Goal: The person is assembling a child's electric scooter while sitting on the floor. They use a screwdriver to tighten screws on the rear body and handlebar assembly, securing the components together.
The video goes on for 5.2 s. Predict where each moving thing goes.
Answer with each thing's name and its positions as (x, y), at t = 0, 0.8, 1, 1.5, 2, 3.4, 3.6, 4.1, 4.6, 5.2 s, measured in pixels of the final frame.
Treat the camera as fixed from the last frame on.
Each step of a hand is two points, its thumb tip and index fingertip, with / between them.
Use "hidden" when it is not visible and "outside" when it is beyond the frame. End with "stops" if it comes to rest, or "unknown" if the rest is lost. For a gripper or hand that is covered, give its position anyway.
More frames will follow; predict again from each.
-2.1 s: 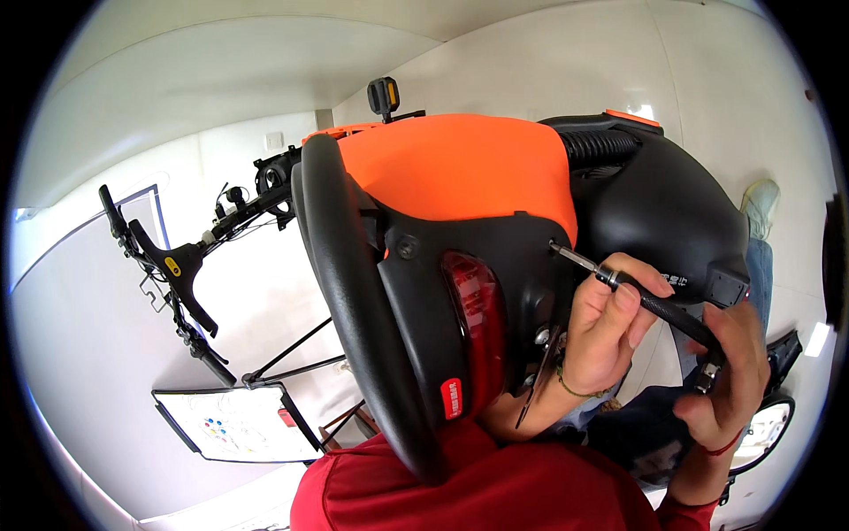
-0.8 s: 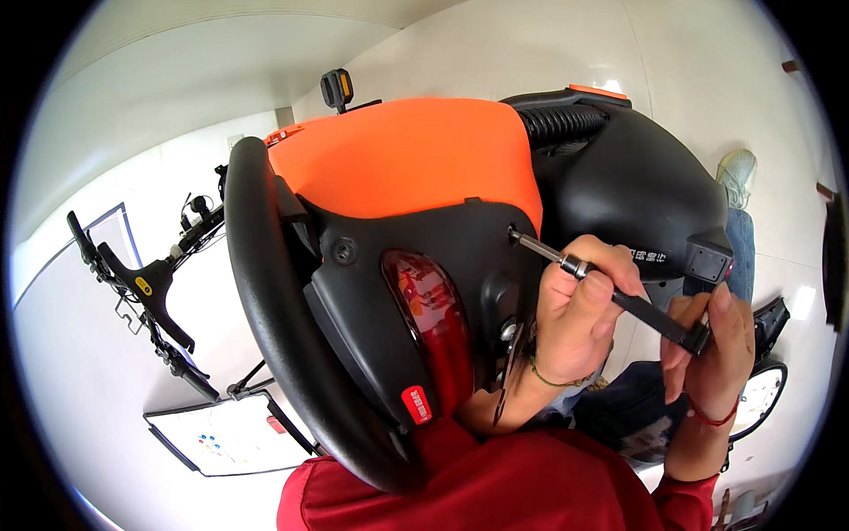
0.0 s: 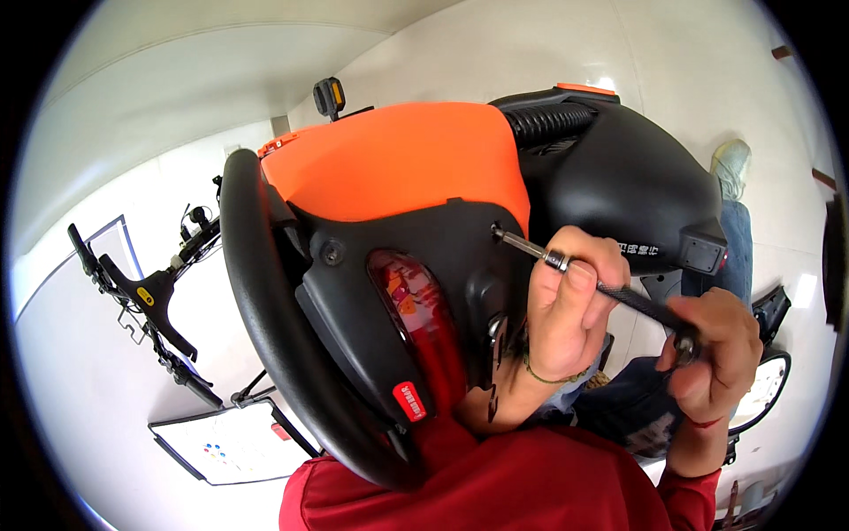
black L-shaped socket screwdriver: (610, 288) (613, 287) (612, 287) (608, 308) (616, 284) (608, 298) (602, 290) (599, 297) (605, 294) (606, 302)
left hand: (565, 271)/(607, 286) (558, 269)/(610, 281) (557, 267)/(611, 281) (544, 277)/(594, 298) (538, 261)/(592, 266) (528, 264)/(586, 269) (528, 266)/(581, 264) (524, 272)/(589, 279) (543, 271)/(598, 287) (537, 271)/(599, 292)
right hand: (663, 357)/(677, 315) (648, 360)/(664, 318) (628, 387)/(669, 307) (655, 366)/(684, 303) (650, 359)/(668, 308) (652, 357)/(664, 307) (672, 341)/(645, 314) (611, 397)/(657, 322) (640, 359)/(662, 325) (724, 390)/(717, 352)

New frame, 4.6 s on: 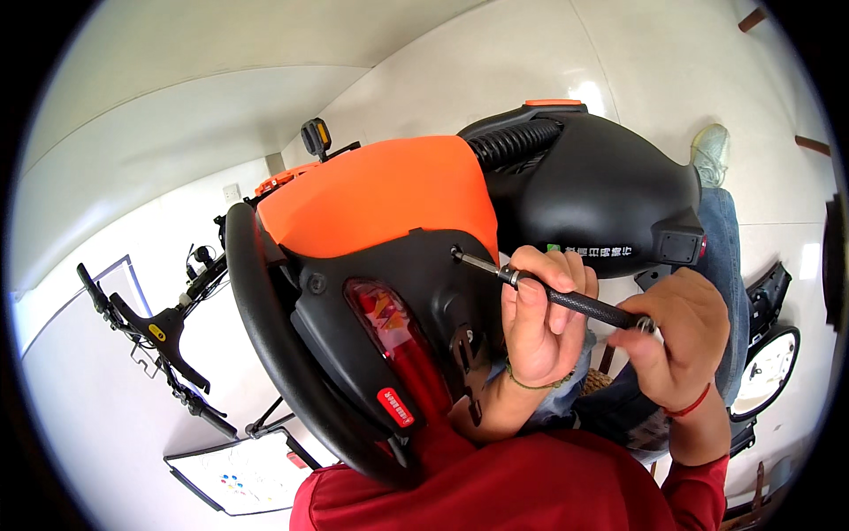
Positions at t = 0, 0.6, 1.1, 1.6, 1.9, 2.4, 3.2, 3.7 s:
black L-shaped socket screwdriver: (564, 299) (565, 306) (582, 305) (566, 299) (595, 303) (696, 256) (661, 271) (652, 276)
left hand: (502, 285)/(559, 294) (496, 285)/(559, 298) (496, 275)/(561, 285) (522, 280)/(575, 288) (574, 315)/(602, 291) (578, 219)/(572, 200) (540, 208)/(532, 181) (533, 210)/(531, 180)
right hand: (604, 356)/(628, 322) (687, 379)/(675, 342) outside/(608, 529) (622, 387)/(653, 325) (675, 321)/(673, 231) (758, 269)/(743, 255) (706, 306)/(710, 293) (691, 316)/(698, 316)

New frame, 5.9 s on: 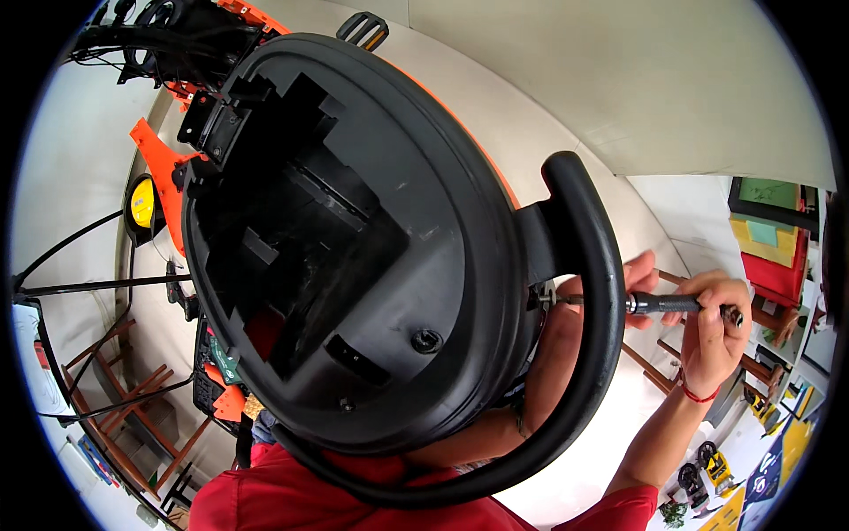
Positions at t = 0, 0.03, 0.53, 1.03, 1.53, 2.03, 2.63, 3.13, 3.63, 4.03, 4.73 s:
black L-shaped socket screwdriver: (658, 304) (658, 306) (651, 310) (645, 303) (651, 332) (654, 312) (652, 322) (649, 338) (656, 321) (648, 335) (641, 318)
small silver screw: (548, 297) (548, 300) (551, 310) (544, 312) (540, 302) (540, 296) (538, 296) (538, 299) (539, 298) (537, 296) (530, 293)
left hand: (619, 318)/(642, 269) (621, 319)/(643, 269) (641, 333)/(654, 284) (635, 323)/(648, 288) (645, 321)/(657, 291) (644, 333)/(659, 306) (650, 333)/(665, 307) (649, 346)/(661, 321) (651, 336)/(658, 301) (644, 338)/(660, 323) (634, 327)/(651, 302)
right hand: (712, 306)/(704, 298) (712, 312)/(705, 302) (699, 313)/(691, 304) (688, 306)/(683, 299) (718, 332)/(691, 332) (716, 317)/(697, 303) (711, 356)/(705, 321) (700, 367)/(710, 313) (713, 376)/(716, 309) (708, 379)/(727, 296) (712, 363)/(702, 307)

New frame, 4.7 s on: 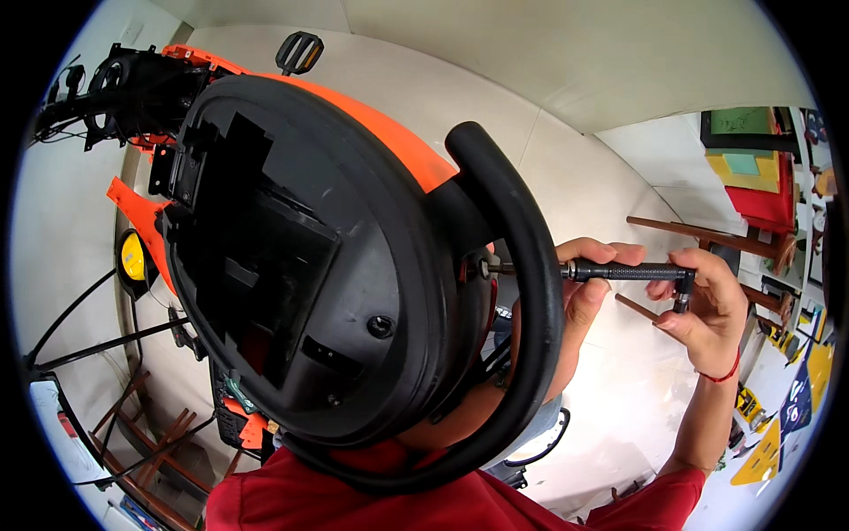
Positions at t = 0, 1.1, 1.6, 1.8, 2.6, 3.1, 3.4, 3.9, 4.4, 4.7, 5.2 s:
black L-shaped socket screwdriver: (605, 271) (602, 271) (599, 272) (609, 280) (596, 273) (595, 256) (594, 274) (577, 280) (592, 275) (591, 271) (588, 266)
left hand: (597, 281)/(611, 252) (590, 286)/(603, 248) (582, 289)/(592, 246) (594, 294)/(604, 248) (578, 283)/(592, 241) (588, 284)/(594, 234) (576, 283)/(592, 246) (582, 287)/(611, 263) (605, 272)/(632, 282) (602, 271)/(630, 272) (586, 271)/(617, 261)
right hand: (693, 306)/(674, 248) (652, 328)/(672, 252) (693, 221)/(656, 261) (668, 303)/(686, 232) (677, 241)/(653, 264) (679, 258)/(656, 278) (675, 314)/(663, 274) (674, 273)/(639, 270) (669, 286)/(677, 245) (665, 281)/(675, 246) (665, 280)/(678, 251)

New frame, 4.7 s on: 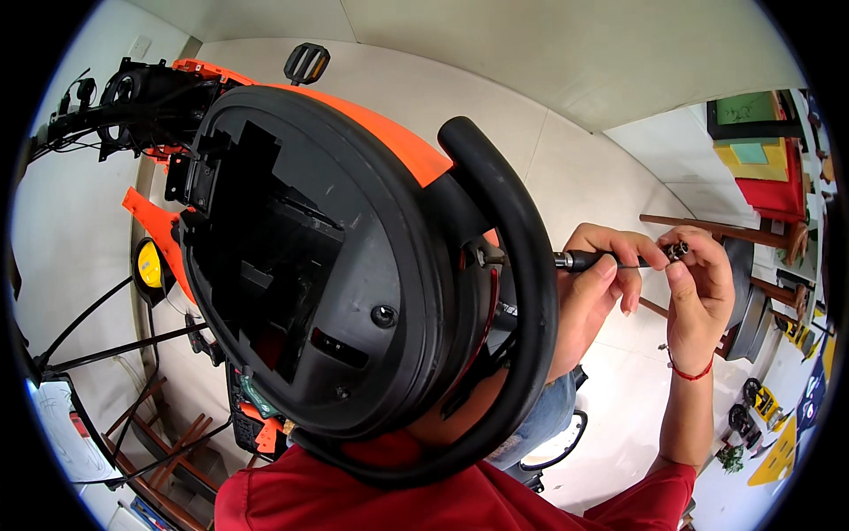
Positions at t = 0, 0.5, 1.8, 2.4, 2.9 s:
black L-shaped socket screwdriver: (593, 260) (590, 255) (596, 242) (598, 266) (591, 238)
left hand: (603, 258)/(631, 259) (585, 258)/(617, 247) (589, 257)/(603, 212) (573, 266)/(600, 241) (570, 250)/(589, 212)
right hand: (670, 268)/(679, 231) (670, 267)/(681, 236) (689, 206)/(667, 284) (681, 215)/(647, 262) (676, 208)/(643, 258)

